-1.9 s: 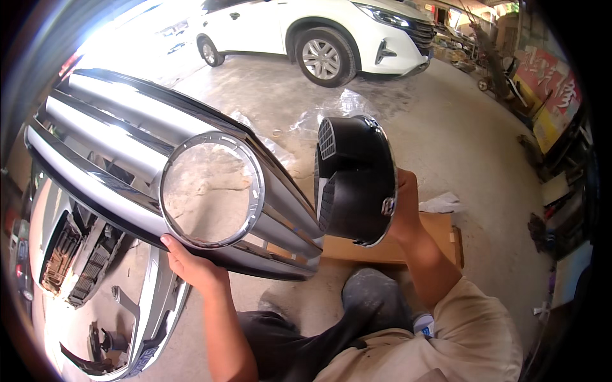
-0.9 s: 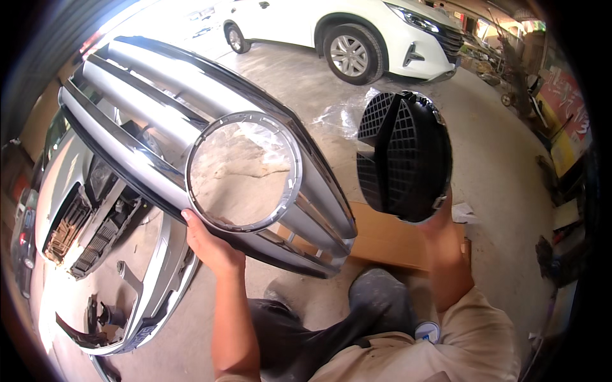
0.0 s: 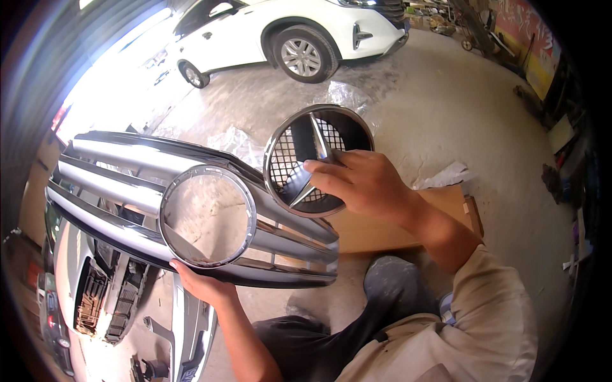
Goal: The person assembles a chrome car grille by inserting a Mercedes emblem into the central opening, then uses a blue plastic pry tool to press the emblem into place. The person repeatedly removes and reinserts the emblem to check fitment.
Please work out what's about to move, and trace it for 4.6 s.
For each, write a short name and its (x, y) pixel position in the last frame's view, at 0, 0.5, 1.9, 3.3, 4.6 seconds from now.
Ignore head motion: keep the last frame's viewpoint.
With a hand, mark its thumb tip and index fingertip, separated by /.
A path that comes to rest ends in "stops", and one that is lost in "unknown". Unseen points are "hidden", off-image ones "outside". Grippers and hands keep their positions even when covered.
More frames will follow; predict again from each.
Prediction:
silver chrome car grille: (155, 199) (156, 198) (184, 195) (196, 190) (197, 186)
round Mercedes star emblem: (318, 160) (303, 173) (230, 217) (238, 215) (237, 215)
left hand: (171, 262)/(183, 248) (170, 261)/(183, 246) (186, 245)/(205, 236) (191, 240)/(213, 237) (190, 241)/(210, 231)
right hand: (330, 184)/(323, 181) (315, 201)/(313, 202) (245, 220)/(235, 209) (245, 223)/(238, 215) (247, 222)/(231, 212)

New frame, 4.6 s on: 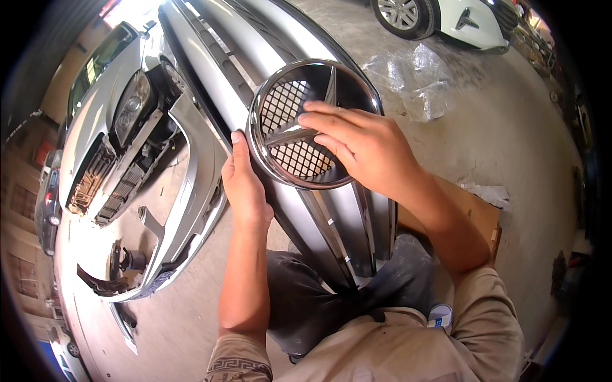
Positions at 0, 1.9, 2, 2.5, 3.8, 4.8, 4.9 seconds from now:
silver chrome car grille: (268, 73) (304, 72) (305, 71) (307, 69) (302, 68) (318, 76) (317, 78)
round Mercedes star emblem: (315, 124) (322, 144) (322, 143) (325, 143) (338, 141) (347, 141) (346, 142)
left hand: (233, 135)/(261, 132) (252, 161)/(263, 143) (253, 161)/(263, 143) (256, 155)/(266, 140) (251, 138)/(273, 139) (271, 137)/(289, 138) (272, 137)/(289, 140)
right hand: (322, 137)/(310, 117) (385, 154)/(376, 146) (385, 152)/(376, 148) (389, 148)/(379, 151) (354, 162)/(336, 141) (361, 163)/(350, 161) (358, 162)/(352, 159)

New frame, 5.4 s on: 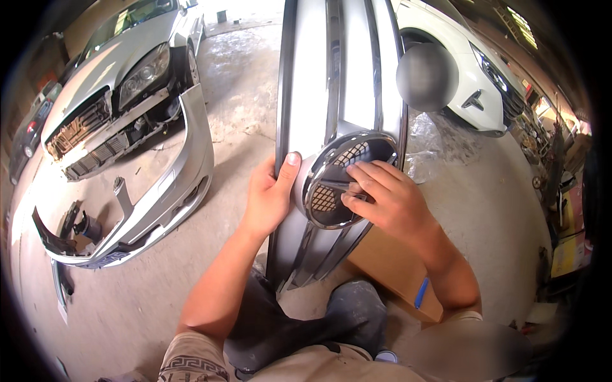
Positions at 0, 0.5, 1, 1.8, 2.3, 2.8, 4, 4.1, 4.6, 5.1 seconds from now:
silver chrome car grille: (344, 119) (340, 123) (327, 107) (280, 79) (305, 90) (300, 77) (295, 81) (297, 81) (308, 90) (316, 102)
round Mercedes star emblem: (352, 181) (351, 180) (337, 173) (282, 152) (332, 159) (334, 159) (330, 155) (329, 156) (332, 161) (331, 175)
left hand: (293, 153)/(304, 163) (295, 149)/(306, 158) (262, 147)/(278, 156) (239, 153)/(256, 147) (257, 154)/(267, 146) (254, 154)/(265, 137) (242, 147)/(260, 139) (240, 145)/(261, 141) (245, 145)/(267, 147) (252, 145)/(272, 151)
right hand: (360, 200)/(351, 195) (361, 200)/(358, 194) (341, 200)/(342, 194) (384, 205)/(413, 184) (333, 191)/(336, 157) (327, 192)/(333, 154) (328, 184)/(326, 153) (329, 185)/(325, 152) (335, 184)/(329, 160) (337, 190)/(331, 188)

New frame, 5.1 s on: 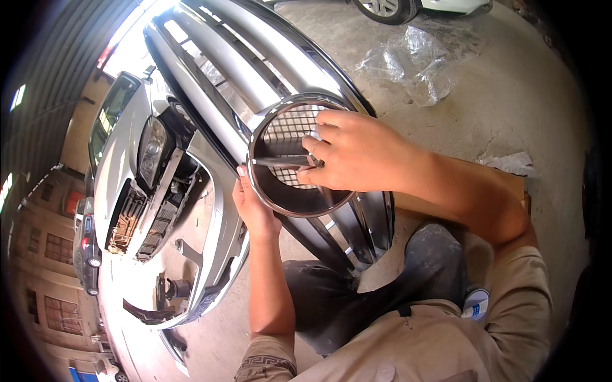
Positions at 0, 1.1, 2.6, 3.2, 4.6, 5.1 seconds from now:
silver chrome car grille: (266, 99) (282, 100) (267, 117) (286, 114) (313, 94) (305, 96)
round Mercedes star emblem: (308, 158) (316, 162) (332, 186) (343, 190) (339, 158) (338, 159)
left hand: (237, 169)/(259, 162) (239, 167)/(262, 165) (223, 230)/(257, 180) (243, 228)/(274, 185) (278, 169)/(283, 156) (280, 169)/(280, 165)
right hand: (322, 168)/(316, 168) (348, 184)/(350, 175) (396, 184)/(404, 163) (406, 178)/(413, 160) (381, 139)/(389, 114) (377, 148)/(402, 111)

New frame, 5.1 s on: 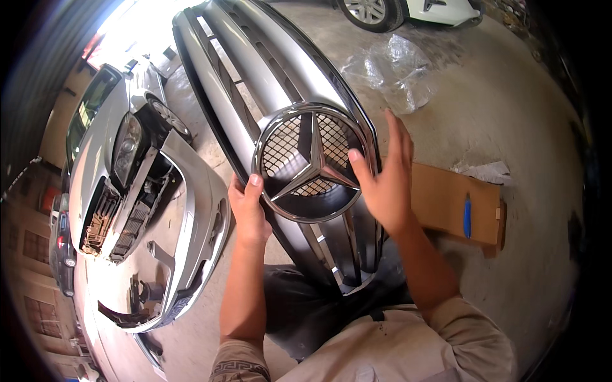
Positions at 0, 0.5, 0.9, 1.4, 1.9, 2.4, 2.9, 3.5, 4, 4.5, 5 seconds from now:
silver chrome car grille: (282, 99) (272, 102) (278, 103) (273, 101) (242, 104) (252, 101) (258, 102) (259, 101) (263, 98) stops
round Mercedes star emblem: (312, 164) (307, 161) (308, 161) (298, 159) (271, 158) (266, 166) (287, 163) (285, 165) (288, 161) stops
left hand: (252, 173)/(254, 168) (225, 166)/(251, 163) (226, 166)/(248, 160) (218, 167)/(239, 161) (202, 167)/(224, 160) (205, 170)/(223, 159) (209, 165)/(236, 157) stops
right hand: (352, 155)/(380, 118) (319, 175)/(308, 153) (316, 171)/(307, 154) (307, 175)/(302, 144) (363, 183)/(371, 163) (326, 186)/(349, 140) (303, 189)/(289, 158) (297, 179)/(303, 177) (306, 177)/(305, 174) stops

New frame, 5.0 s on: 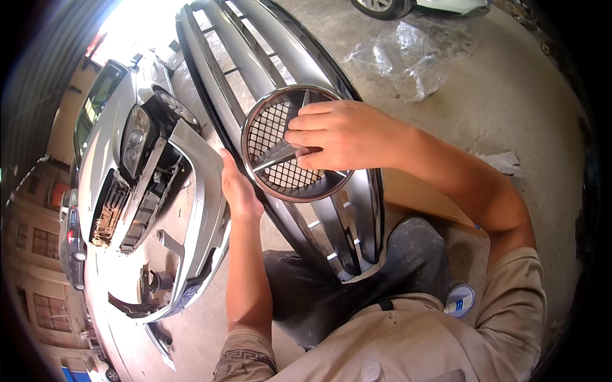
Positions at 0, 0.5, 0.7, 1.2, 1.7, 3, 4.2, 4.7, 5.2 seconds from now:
silver chrome car grille: (272, 84) (265, 88) (270, 89) (292, 88) (339, 110) (353, 120) (324, 111) (327, 105) (319, 114)
round Mercedes star emblem: (300, 144) (294, 148) (292, 153) (317, 159) (371, 173) (377, 187) (357, 170) (354, 168) (359, 164)
left hand: (221, 151)/(244, 145) (214, 152)/(240, 147) (215, 155)/(238, 145) (247, 189)/(254, 141) (324, 200)/(286, 145) (330, 215)/(291, 149) (268, 157)/(285, 174) (267, 159)/(286, 150) (280, 147)/(297, 146)
right hand: (312, 158)/(310, 156) (378, 111)/(386, 82) (346, 150)/(346, 124) (368, 161)/(368, 144) (440, 169)/(414, 149) (449, 188)/(422, 161) (359, 189)/(357, 170) (355, 187)/(355, 167) (362, 178)/(360, 160)

